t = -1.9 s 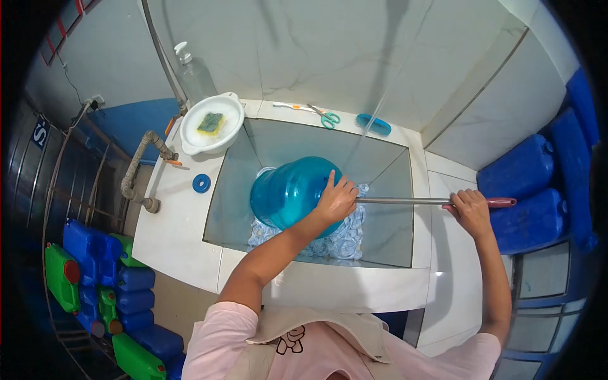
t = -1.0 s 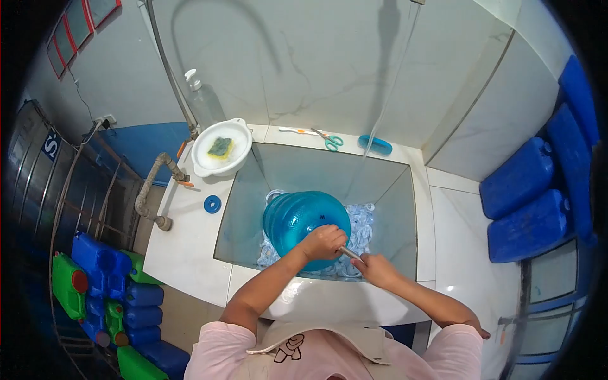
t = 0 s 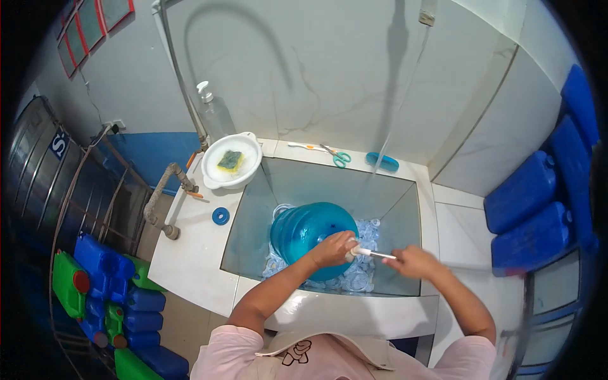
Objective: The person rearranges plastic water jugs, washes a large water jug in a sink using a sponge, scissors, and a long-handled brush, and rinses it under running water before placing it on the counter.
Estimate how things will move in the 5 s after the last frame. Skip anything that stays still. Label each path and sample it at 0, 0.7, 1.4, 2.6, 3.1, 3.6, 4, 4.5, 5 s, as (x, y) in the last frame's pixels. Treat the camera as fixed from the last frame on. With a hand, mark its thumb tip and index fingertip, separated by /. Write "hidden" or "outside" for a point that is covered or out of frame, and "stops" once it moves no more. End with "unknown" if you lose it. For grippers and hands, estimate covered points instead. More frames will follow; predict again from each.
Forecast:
large translucent blue water jug: (312, 237) (313, 228) (316, 224) (322, 211) (312, 221) (370, 222) (382, 233) (367, 240) (341, 240)
long-handled bottle brush: (427, 263) (424, 271) (425, 271) (401, 263) stops
left hand: (352, 255)/(355, 243) (356, 237)/(353, 215) (364, 235)/(355, 210) (306, 183)/(292, 169) (192, 185)/(203, 168) (309, 236)/(311, 236) (339, 239)/(341, 241) (318, 234)/(328, 240) (250, 199)/(256, 199)
right hand: (385, 262)/(396, 264) (384, 253)/(395, 260) (393, 250)/(403, 266) (356, 184)/(352, 188) (384, 194)/(373, 198) (442, 203)/(426, 210) (435, 207)/(433, 215) (409, 226)/(415, 233) (371, 223)/(383, 219)

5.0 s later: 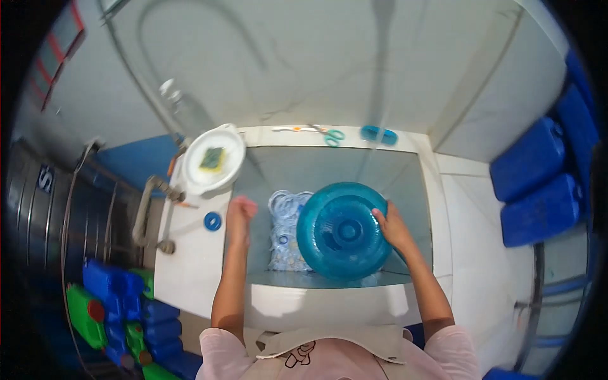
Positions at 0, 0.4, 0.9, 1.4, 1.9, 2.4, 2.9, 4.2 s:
large translucent blue water jug: (344, 231) (334, 234) (353, 212) (343, 204) (350, 208) (349, 217) stops
orange valve lever: (186, 204) (175, 202) (161, 201) stops
left hand: (239, 200)/(245, 199) (169, 193)/(170, 193) (338, 202)/(309, 184) (365, 182)/(347, 164) (366, 200)/(358, 175) (365, 219)/(366, 191) (366, 209)/(361, 183) (366, 217)/(365, 191)
right hand: (376, 209)/(387, 202) (363, 205)/(372, 192) (363, 156)/(358, 160) (364, 155)/(358, 160) (368, 156)/(363, 162) (367, 152)/(362, 159) stops

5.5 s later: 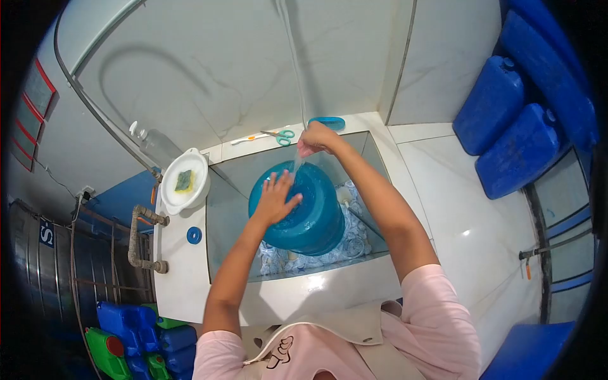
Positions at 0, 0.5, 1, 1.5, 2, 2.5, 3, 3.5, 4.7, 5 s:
large translucent blue water jug: (298, 207) (301, 200) (300, 203) (302, 200) (301, 205) (298, 199) (292, 222) (297, 221) (252, 165) (227, 151)
orange valve lever: (145, 222) (145, 222) (145, 222) (145, 222) (145, 222) (145, 222) (145, 222) (157, 229) (163, 230) (163, 230)
left hand: (305, 204)/(299, 179) (318, 178)/(301, 164) (314, 193)/(304, 170) (309, 181)/(300, 162) (318, 202)/(312, 176) (313, 178)/(302, 163) (240, 212)/(230, 197) (165, 228)/(153, 221) (203, 216)/(219, 212) (202, 220)/(216, 207)
right hand: (301, 142)/(300, 144) (300, 143)/(298, 147) (302, 142)/(299, 145) (304, 141)/(300, 146) (302, 142)/(300, 144) (299, 137)/(296, 143) (307, 205)/(307, 185) (308, 207)/(316, 185) (298, 188)/(288, 185) (270, 180)/(254, 179)

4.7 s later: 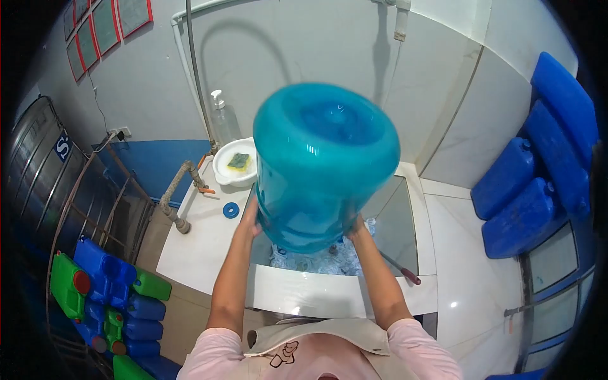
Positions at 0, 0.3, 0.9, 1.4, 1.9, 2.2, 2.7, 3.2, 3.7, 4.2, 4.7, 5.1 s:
large translucent blue water jug: (319, 166) (308, 146) (163, 158) (172, 158) (228, 141) (226, 141) (239, 128) (328, 181) (336, 221) (388, 199) (468, 169) (485, 181)
round blue jug cap: (231, 210) (231, 210) (261, 200) (286, 192) (352, 177) (349, 181) (364, 205) (426, 183) (343, 178) (403, 144) (491, 94) (520, 123)
left hand: (259, 192)/(273, 195) (258, 194)/(273, 189) (209, 223)/(222, 215) (222, 213)/(235, 207) (277, 200)/(289, 197) (274, 198)/(284, 195) (269, 201)/(277, 196) (245, 143)/(240, 133) (353, 196)/(328, 151) (403, 162)/(384, 133) (495, 116)/(479, 82) (515, 131)/(512, 109)
right hand: (351, 196)/(339, 193) (338, 179)/(321, 176) (247, 211)/(240, 199) (286, 195)/(290, 191) (352, 166)/(351, 171) (350, 169)/(349, 173) (358, 192)/(357, 199) (430, 174)/(425, 176) (339, 191)/(342, 168) (387, 164)/(398, 142) (390, 224)/(394, 206) (420, 219)/(422, 209)

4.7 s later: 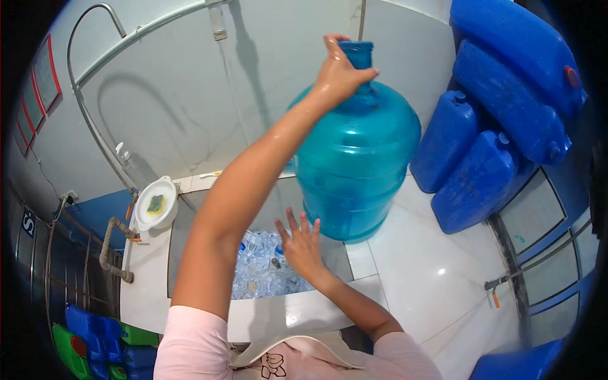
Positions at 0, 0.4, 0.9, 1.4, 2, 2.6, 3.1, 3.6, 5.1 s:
large translucent blue water jug: (353, 157) (391, 164) (389, 165) (391, 163) (398, 152) stops
long-handled bottle brush: (329, 252) (329, 252) (329, 252) (329, 252) (329, 252) (329, 252) (329, 252) (329, 252) (235, 246)
round blue jug cap: (356, 47) (426, 70) (429, 72) (425, 75) (420, 68) stops
left hand: (377, 74)/(341, 39) (425, 84)/(412, 56) (425, 84)/(428, 63) (425, 83)/(427, 65) (358, 148)/(343, 114) (258, 192)/(262, 191) (257, 167)/(260, 174) (247, 216)/(250, 219) (174, 287)/(171, 277)
right hand: (285, 241)/(282, 221) (330, 223)/(331, 211) (425, 76)/(426, 61) (425, 76)/(427, 64) (398, 95)/(413, 66) (347, 190)/(351, 182) (257, 174)/(253, 175) (257, 195)/(253, 199) (245, 257)/(246, 248)

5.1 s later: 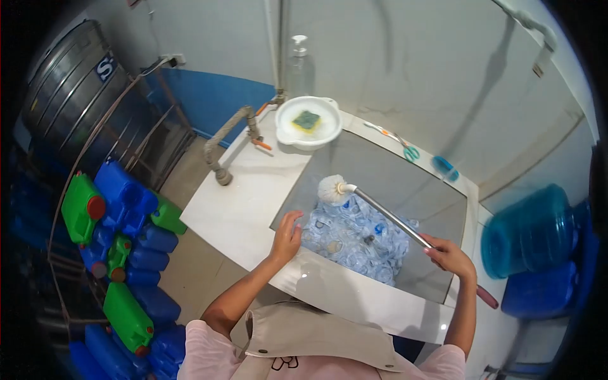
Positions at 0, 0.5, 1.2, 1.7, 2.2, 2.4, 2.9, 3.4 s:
long-handled bottle brush: (409, 231) (309, 213) (368, 238) (423, 237) (424, 258) stops
left hand: (297, 227)/(301, 215) (235, 223)/(239, 211) (202, 224)/(204, 215) (272, 199)/(275, 188) (337, 196)/(340, 187) (399, 184)/(401, 184) (440, 182)/(441, 181) (460, 221)/(457, 219)
right hand: (425, 253)/(421, 241) (301, 212)/(298, 199) (372, 248)/(370, 233) (424, 241)/(421, 233) (423, 191)/(425, 194) (431, 171)/(428, 172) (462, 181)/(460, 179) (588, 206)/(593, 212)

